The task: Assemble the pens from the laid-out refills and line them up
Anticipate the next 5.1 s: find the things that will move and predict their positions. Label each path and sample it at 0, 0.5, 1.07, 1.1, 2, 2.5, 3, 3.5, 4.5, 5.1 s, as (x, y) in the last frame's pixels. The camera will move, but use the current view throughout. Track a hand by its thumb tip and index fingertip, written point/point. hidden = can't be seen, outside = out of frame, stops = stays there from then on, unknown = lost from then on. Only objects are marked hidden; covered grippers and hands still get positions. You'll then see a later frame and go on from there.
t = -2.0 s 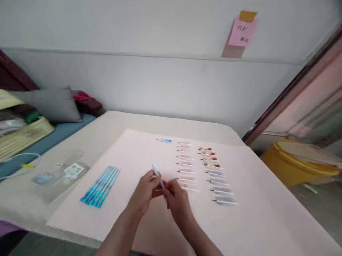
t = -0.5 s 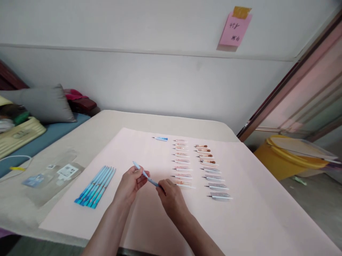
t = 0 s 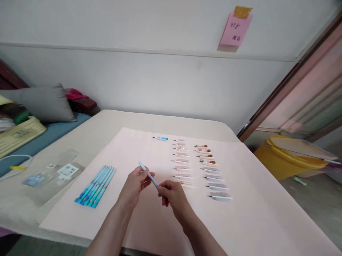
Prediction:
light blue pen: (149, 174) (150, 174) (148, 175) (147, 175) (147, 176) (149, 178) (151, 179) (150, 181) (146, 179) (146, 179)
left hand: (148, 169)/(149, 169) (151, 169)/(152, 170) (149, 169)/(148, 169) (149, 169)/(148, 169) (148, 169)/(146, 163) (148, 169)/(145, 162) (148, 169)/(144, 161) (147, 168)/(146, 164) stops
right hand: (159, 188)/(159, 192) (157, 187)/(155, 191) (154, 189)/(154, 197) (154, 189)/(154, 197) (154, 189)/(154, 197) (153, 190)/(151, 195) (157, 186)/(152, 191) (155, 183)/(149, 192) (147, 200)/(145, 193) (147, 202)/(144, 192)

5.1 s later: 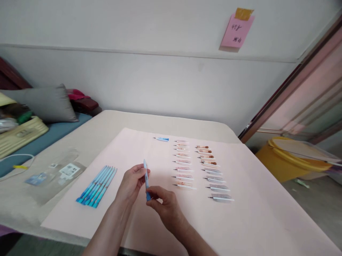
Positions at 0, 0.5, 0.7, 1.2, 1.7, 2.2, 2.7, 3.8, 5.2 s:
light blue pen: (147, 180) (147, 176) (145, 175) (146, 174) (151, 176) (151, 179) (151, 179) (149, 177) (151, 174)
left hand: (147, 169)/(147, 166) (148, 170)/(146, 165) (147, 170)/(145, 165) (147, 170)/(145, 165) (150, 170)/(151, 165) (151, 170)/(152, 168) (152, 172)/(153, 168) (150, 171)/(150, 164) (153, 173)/(154, 167)
right hand: (148, 202)/(145, 193) (152, 197)/(148, 190) (151, 195)/(152, 186) (157, 188)/(156, 186) (152, 198)/(153, 177) (150, 205)/(151, 182) (147, 207)/(148, 184) (147, 201)/(150, 181) (155, 194)/(153, 187)

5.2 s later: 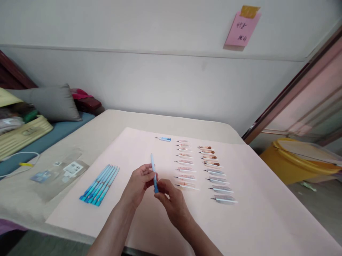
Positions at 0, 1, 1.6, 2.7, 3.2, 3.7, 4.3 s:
left hand: (156, 172)/(156, 166) (149, 167)/(153, 171) (154, 169)/(158, 174) (146, 163)/(150, 165) (148, 163)/(146, 165) (147, 163)/(146, 161) (147, 163)/(146, 162)
right hand: (158, 194)/(156, 187) (151, 203)/(148, 191) (152, 205)/(155, 192) (157, 190)/(155, 186) (161, 187)/(162, 181) (167, 179)/(163, 187) (164, 184)/(165, 177)

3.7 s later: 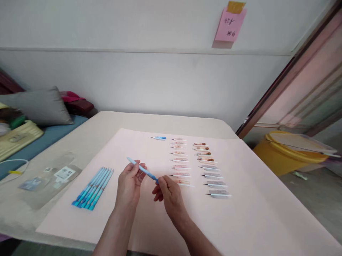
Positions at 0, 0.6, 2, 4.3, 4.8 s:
right hand: (160, 178)/(156, 186) (157, 184)/(158, 176) (158, 185)/(159, 179) unknown

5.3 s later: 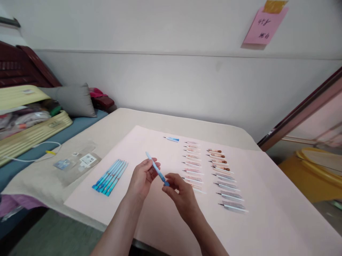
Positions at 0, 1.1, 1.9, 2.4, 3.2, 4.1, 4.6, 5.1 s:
light blue pen: (157, 169) (162, 179) (163, 179) (162, 180) (159, 179) (165, 175) stops
left hand: (153, 160)/(156, 160) (163, 166)/(163, 169) (165, 168)/(167, 165) (165, 168)/(167, 165) (160, 166)/(162, 165) (165, 169)/(163, 168) stops
right hand: (165, 187)/(165, 179) (153, 206)/(153, 182) (152, 209)/(155, 181) (152, 209)/(153, 182) (154, 206)/(153, 180) (166, 181)/(164, 189) (166, 182)/(168, 190) (169, 179)/(165, 187)

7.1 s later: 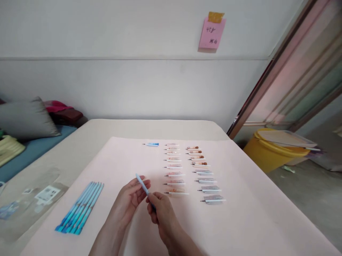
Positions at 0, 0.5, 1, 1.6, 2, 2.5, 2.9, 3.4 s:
left hand: (143, 182)/(143, 178) (147, 183)/(146, 180) (145, 183)/(145, 182) (145, 184)/(145, 184) (144, 185)/(144, 185) (143, 184)/(140, 188) (142, 184)/(142, 183) (144, 186)/(143, 186)

